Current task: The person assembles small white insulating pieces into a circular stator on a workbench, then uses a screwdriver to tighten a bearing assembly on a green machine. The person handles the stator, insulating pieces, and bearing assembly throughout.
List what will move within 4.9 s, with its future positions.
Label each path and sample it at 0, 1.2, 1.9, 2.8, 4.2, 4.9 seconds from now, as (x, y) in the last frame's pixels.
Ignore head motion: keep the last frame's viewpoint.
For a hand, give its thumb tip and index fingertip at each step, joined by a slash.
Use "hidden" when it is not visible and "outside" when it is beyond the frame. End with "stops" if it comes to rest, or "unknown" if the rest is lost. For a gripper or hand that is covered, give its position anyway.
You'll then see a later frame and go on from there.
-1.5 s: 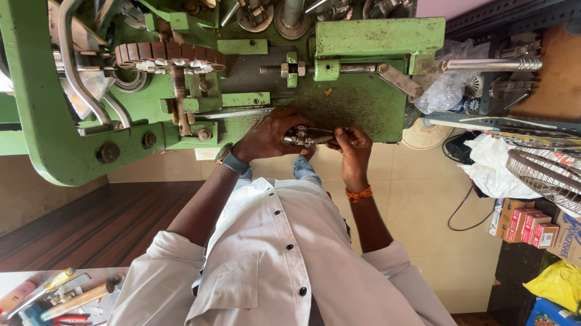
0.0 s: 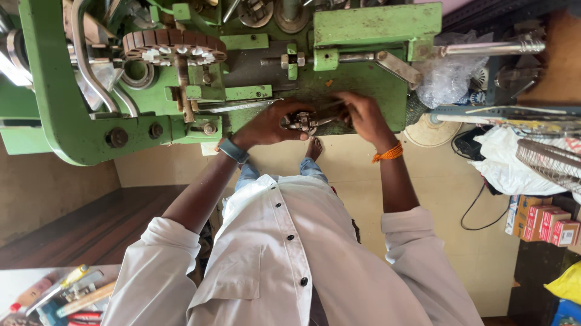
steel bearing assembly with round base and tapered fins: (303, 120) (311, 117) stops
L-shaped Allen key: (330, 105) (326, 102) (326, 103) (326, 118) (324, 130) (320, 122)
left hand: (311, 140)/(314, 110) (318, 110)/(309, 94) (306, 110)/(301, 101) (325, 108)/(320, 96) (323, 111)/(320, 88) (328, 109)/(322, 93)
right hand: (346, 105)/(331, 91) (337, 114)/(334, 106) (318, 111)/(315, 110) (327, 120)/(325, 112) (330, 135)/(328, 134) (319, 121)/(317, 122)

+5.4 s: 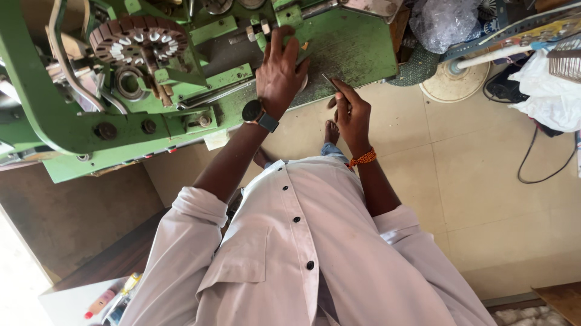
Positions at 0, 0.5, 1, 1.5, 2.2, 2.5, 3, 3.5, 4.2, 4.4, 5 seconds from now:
steel bearing assembly with round base and tapered fins: (302, 80) (301, 73) (290, 78) (286, 81) (287, 81) (287, 73) (287, 73) (290, 77) stops
L-shaped Allen key: (331, 82) (310, 62) (339, 88) (328, 77) (312, 60) (305, 69) (310, 63) (315, 58) (322, 36) (330, 57) (334, 57)
left hand: (307, 59)/(296, 45) (301, 52)/(293, 32) (296, 74)/(286, 63) (286, 103)/(283, 98) (288, 88)/(283, 69) (297, 94)/(297, 80) (291, 84)/(283, 68) (290, 83)/(281, 61) (303, 83)/(291, 50) (300, 85)/(293, 54) (294, 87)/(297, 61)
right hand: (333, 89)/(327, 77) (299, 75)/(302, 69) (325, 81)/(328, 82) (299, 107)/(303, 98) (309, 80)/(315, 78) (303, 88)/(307, 86) (299, 88)/(302, 83) (309, 72)/(316, 70) (311, 67)/(326, 51) (323, 69)/(333, 58) (339, 77)/(334, 70)

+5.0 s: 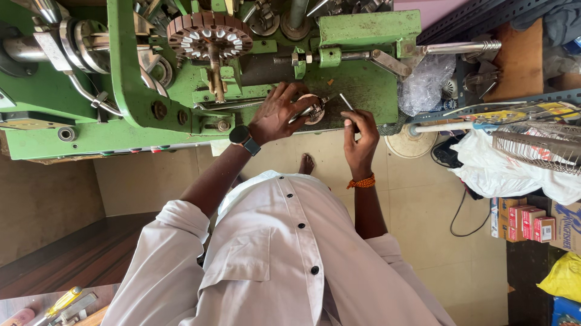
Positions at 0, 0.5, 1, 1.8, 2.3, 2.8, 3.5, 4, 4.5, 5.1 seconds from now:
steel bearing assembly with round base and tapered fins: (310, 109) (312, 108) (303, 116) (286, 125) (282, 124) (287, 125) (282, 135) (280, 143) stops
L-shaped Allen key: (347, 102) (327, 81) (317, 98) (314, 138) (308, 137) (309, 140) (331, 135) (304, 143) (299, 142) (299, 136)
left hand: (307, 118)/(317, 98) (313, 118)/(310, 95) (311, 127)/(303, 108) (292, 136)/(293, 119) (289, 135)/(289, 118) (291, 135)/(293, 117) (286, 146)/(285, 128) (285, 152)/(282, 136) stops
right hand: (347, 119)/(344, 112) (329, 99)/(328, 88) (319, 120)/(318, 110) (316, 141)/(319, 136) (313, 139)/(315, 134) (314, 135)/(318, 137) (336, 141)/(337, 133) (316, 148)/(316, 141) (312, 144)/(313, 139) (311, 138)/(313, 135)

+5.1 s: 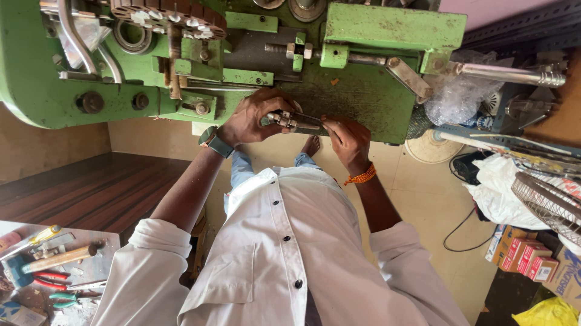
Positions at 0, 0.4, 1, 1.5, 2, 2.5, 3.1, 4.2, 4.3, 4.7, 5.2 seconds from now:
steel bearing assembly with round base and tapered fins: (284, 120) (287, 115) (292, 110) (292, 111) (295, 116) (289, 116) (288, 112) (291, 104) (291, 104) (295, 102) (298, 99)
L-shaped Allen key: (311, 118) (315, 118) (342, 100) (350, 111) (326, 121) (314, 117) (314, 115) (313, 122) (312, 121) (315, 114) (320, 118)
left hand: (288, 131)/(289, 112) (290, 128)/(292, 108) (295, 123)/(299, 104) (295, 126)/(297, 99) (298, 129)/(299, 108) (291, 129)/(295, 107) (288, 124)/(293, 102) (294, 125)/(295, 85) (294, 125)/(292, 81) (300, 119)/(291, 76) (306, 110)/(300, 75)
right hand: (324, 123)/(326, 120) (324, 132)/(323, 122) (356, 106)/(348, 111) (366, 106)/(362, 104) (343, 122)/(337, 122) (330, 121)/(322, 119) (325, 121)/(323, 115) (325, 130)/(321, 134) (323, 128)/(319, 131) (324, 121)/(323, 123) (330, 124)/(337, 116)

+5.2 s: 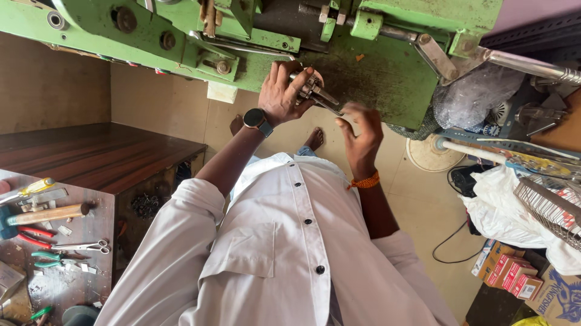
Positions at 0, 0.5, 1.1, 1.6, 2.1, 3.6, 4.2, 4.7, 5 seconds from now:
steel bearing assembly with round base and tapered fins: (309, 87) (315, 85) (327, 83) (356, 98) (354, 103) outside outside outside outside
L-shaped Allen key: (329, 108) (337, 109) (337, 103) (361, 116) (380, 125) hidden hidden hidden hidden
left hand: (315, 100)/(315, 61) (323, 99)/(323, 62) (331, 99)/(335, 64) (352, 111)/(367, 88) (353, 119)/(369, 100) outside outside outside outside
right hand: (338, 115)/(346, 108) (341, 114)/(349, 103) (351, 112)/(351, 110) (377, 128)/(373, 129) (393, 133)/(387, 136) outside outside outside outside

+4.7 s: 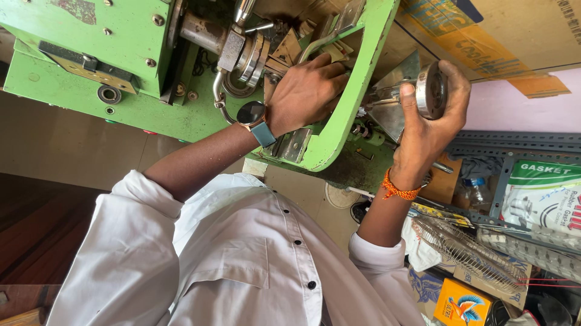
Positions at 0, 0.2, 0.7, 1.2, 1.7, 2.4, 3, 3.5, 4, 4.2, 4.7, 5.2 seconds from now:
steel bearing assembly with round base and tapered fins: (410, 94) (411, 102) (416, 159) (343, 185) (312, 170) (308, 167) (306, 176) (306, 177) (305, 177) (304, 177) (304, 176) (309, 173)
L-shaped Allen key: hidden hidden (365, 157) (365, 157) (359, 155) (353, 154) (341, 175) (349, 175) (343, 172) (345, 169) (336, 164) (341, 154)
left hand: (340, 99)/(345, 80) (340, 100)/(346, 82) (319, 78)/(320, 66) (355, 207)/(368, 179) (311, 178)/(313, 161) (304, 182)/(316, 159) (303, 191)/(312, 166) (305, 194)/(314, 169) (304, 193)/(311, 167) (304, 192)/(312, 166) (301, 192)/(311, 166) (312, 186)/(316, 163)
right hand: (402, 84)/(441, 67) (405, 92)/(446, 77) (440, 163)/(426, 149) (341, 184)/(331, 178) (340, 155)/(346, 147) (338, 155)/(336, 151) (329, 171)/(327, 161) (331, 174)/(333, 155) (324, 167)/(328, 163) (322, 167)/(325, 163) (318, 158)/(314, 157) (322, 149)/(321, 139)

